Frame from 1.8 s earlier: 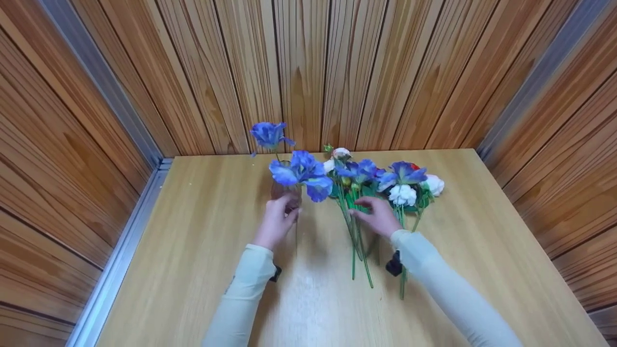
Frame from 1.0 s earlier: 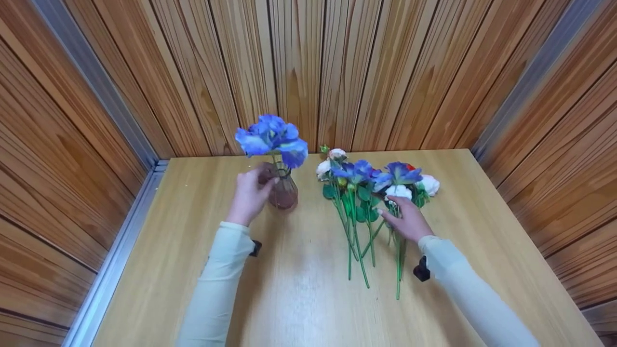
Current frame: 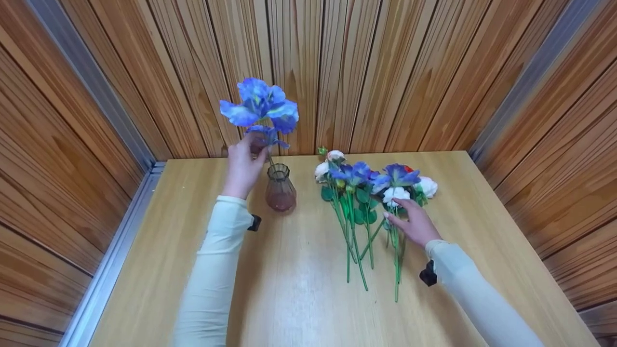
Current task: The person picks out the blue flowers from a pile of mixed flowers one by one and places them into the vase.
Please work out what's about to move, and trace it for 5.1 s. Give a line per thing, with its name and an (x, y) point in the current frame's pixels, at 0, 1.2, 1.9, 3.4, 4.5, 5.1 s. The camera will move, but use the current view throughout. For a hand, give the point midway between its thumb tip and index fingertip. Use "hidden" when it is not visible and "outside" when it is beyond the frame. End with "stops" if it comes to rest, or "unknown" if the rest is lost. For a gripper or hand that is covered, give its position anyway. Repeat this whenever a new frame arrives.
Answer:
blue iris flower: (259, 108) (255, 128) (255, 145) (256, 162) stops
left hand: (273, 144) (274, 153) (272, 164) (281, 173) (285, 201) (295, 222)
right hand: (394, 207) (399, 211) (397, 214) (395, 216) (395, 206) (381, 200)

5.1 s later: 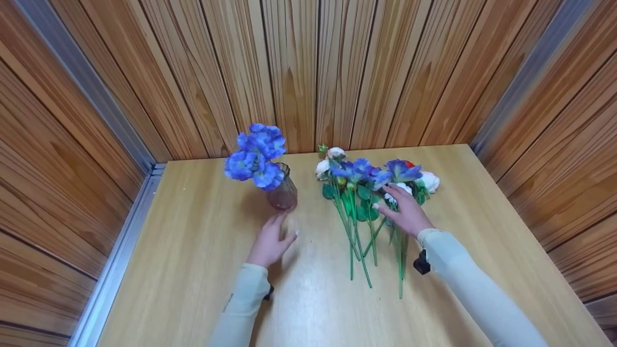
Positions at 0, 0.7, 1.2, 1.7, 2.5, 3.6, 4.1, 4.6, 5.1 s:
left hand: (297, 221) (288, 234) (291, 236) (293, 238) (292, 238) stops
right hand: (383, 197) (363, 193) unknown

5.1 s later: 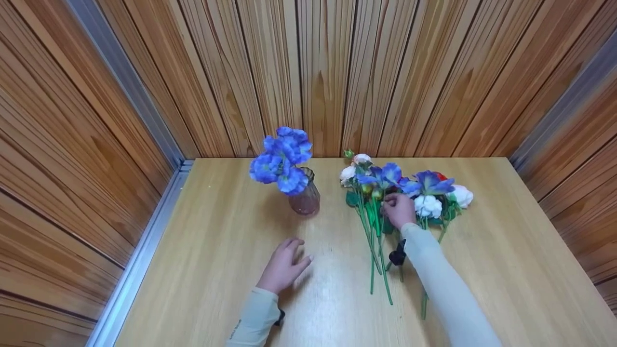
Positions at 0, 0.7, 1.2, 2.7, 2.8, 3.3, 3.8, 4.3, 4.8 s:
blue iris flower: (383, 176) (390, 171) (394, 169) (401, 174) (400, 173) (390, 171) (383, 169) (376, 171) (370, 172)
left hand: (312, 250) (315, 249) (318, 248) stops
right hand: (388, 201) (394, 197) (398, 196) (403, 200) (402, 200) (393, 199) (387, 199) (380, 201) (375, 202)

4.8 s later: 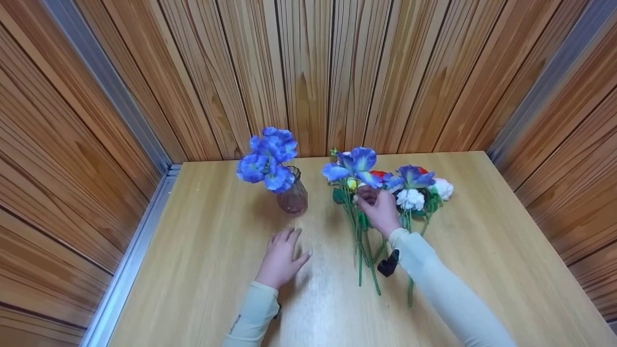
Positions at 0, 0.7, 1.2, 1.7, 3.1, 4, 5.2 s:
blue iris flower: (353, 167) (346, 169) (339, 173) (332, 178) (318, 194) (320, 201) (322, 192)
right hand: (359, 196) (352, 198) (345, 202) (336, 205) (320, 213) (324, 210) (338, 234)

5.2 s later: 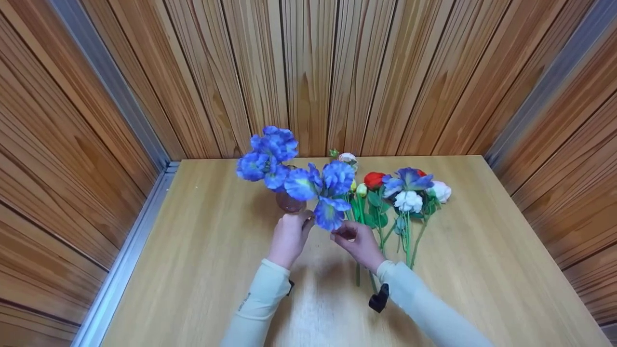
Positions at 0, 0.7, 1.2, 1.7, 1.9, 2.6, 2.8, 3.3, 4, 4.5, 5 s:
blue iris flower: (322, 192) (321, 163) (305, 127) (291, 109) (288, 112) (288, 127) (288, 129) (292, 138) (295, 146) stops
left hand: (319, 219) (320, 195) (308, 165) (301, 144) (295, 146) (296, 154) (298, 152) (303, 158) (300, 164) stops
right hand: (337, 234) (363, 226) (395, 223) (400, 223) (401, 225) (400, 227) (400, 227) (400, 230) stops

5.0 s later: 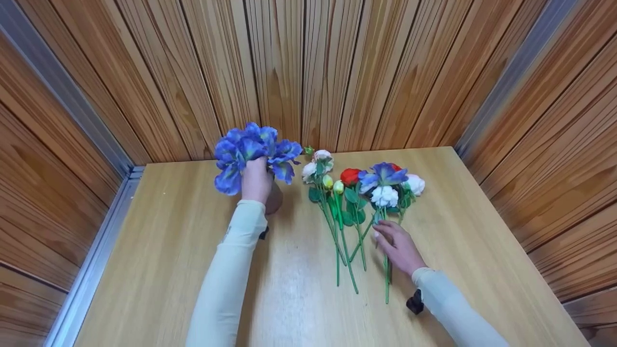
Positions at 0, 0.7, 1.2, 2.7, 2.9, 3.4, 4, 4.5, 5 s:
left hand: (274, 169) (282, 179) (290, 195) (284, 236) (281, 238) (277, 240) (275, 241) stops
right hand: (379, 231) (380, 222) (378, 219) (382, 196) (382, 193) (382, 192) (383, 197) (383, 202) (383, 202)

